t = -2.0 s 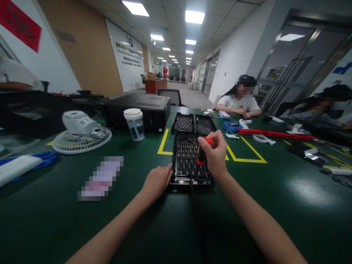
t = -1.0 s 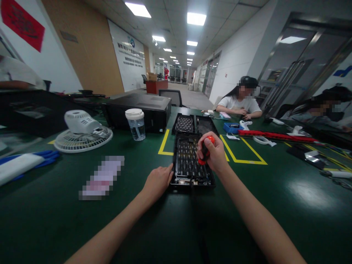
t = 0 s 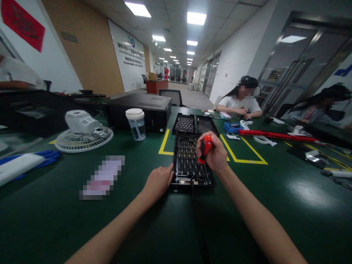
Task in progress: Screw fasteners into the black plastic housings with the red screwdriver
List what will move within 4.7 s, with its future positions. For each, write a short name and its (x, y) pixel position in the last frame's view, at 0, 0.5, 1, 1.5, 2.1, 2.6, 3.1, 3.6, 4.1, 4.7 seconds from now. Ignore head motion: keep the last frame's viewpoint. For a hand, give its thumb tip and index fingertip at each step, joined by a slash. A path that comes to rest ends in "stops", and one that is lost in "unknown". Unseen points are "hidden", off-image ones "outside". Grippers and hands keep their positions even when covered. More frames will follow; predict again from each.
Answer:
right hand: (212, 136)/(204, 140) (211, 138)/(205, 141) (211, 139)/(208, 141) (210, 139)/(210, 143) (208, 139)/(212, 143) (206, 139)/(212, 144) (204, 139)/(213, 145) (205, 140)/(214, 144) (209, 139)/(208, 138) (205, 140)/(202, 138)

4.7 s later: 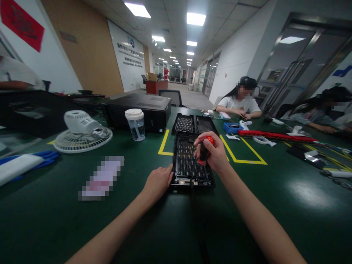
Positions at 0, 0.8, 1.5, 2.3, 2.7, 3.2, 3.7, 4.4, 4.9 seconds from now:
right hand: (204, 140)/(201, 139) (212, 137)/(202, 139) (211, 138)/(205, 140) (211, 140)/(206, 139) (211, 140)/(207, 140) (210, 141)/(209, 140) (209, 141)/(211, 141) (203, 143)/(212, 145) (202, 141)/(214, 144)

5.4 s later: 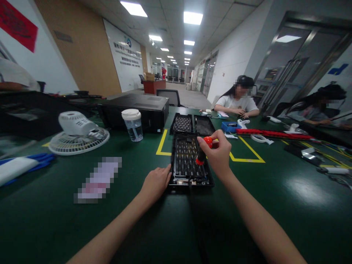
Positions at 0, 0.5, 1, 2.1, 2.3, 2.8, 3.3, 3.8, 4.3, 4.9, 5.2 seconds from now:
right hand: (199, 139)/(211, 144) (201, 138)/(209, 142) (205, 136)/(211, 138) (211, 134)/(203, 141) (211, 135)/(202, 141) (209, 135)/(201, 141) (208, 138)/(200, 142) (210, 139)/(206, 140) (207, 141)/(207, 142) (205, 141)/(208, 143) (204, 141)/(209, 143)

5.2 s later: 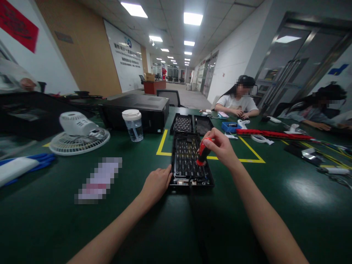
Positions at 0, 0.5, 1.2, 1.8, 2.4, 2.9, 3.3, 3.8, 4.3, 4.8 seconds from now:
right hand: (204, 141)/(209, 143) (200, 141)/(210, 142) (202, 138)/(210, 142) (203, 137)/(211, 141) (201, 137)/(197, 140) (201, 141)/(197, 145) (204, 141)/(203, 142) (214, 135)/(205, 142) (210, 136)/(202, 141) (211, 136)/(204, 141)

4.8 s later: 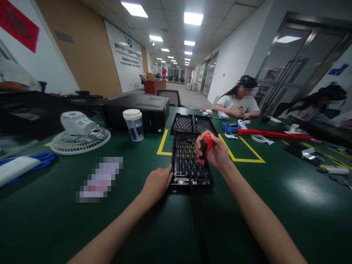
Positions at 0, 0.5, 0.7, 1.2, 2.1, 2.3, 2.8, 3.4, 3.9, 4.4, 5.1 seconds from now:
right hand: (212, 136)/(205, 140) (210, 137)/(209, 140) (210, 138)/(210, 140) (211, 140)/(211, 142) (206, 144)/(210, 144) (205, 144)/(210, 143) (202, 142)/(200, 142) (202, 140)/(207, 144) (203, 138)/(210, 144) (204, 136)/(205, 142) (203, 139)/(205, 141)

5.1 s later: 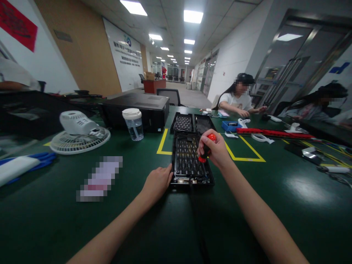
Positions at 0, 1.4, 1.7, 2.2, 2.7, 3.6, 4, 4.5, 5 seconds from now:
right hand: (202, 138)/(205, 140) (208, 138)/(202, 142) (208, 140)/(203, 141) (207, 140)/(206, 141) (206, 141)/(207, 143) (205, 138)/(211, 141) stops

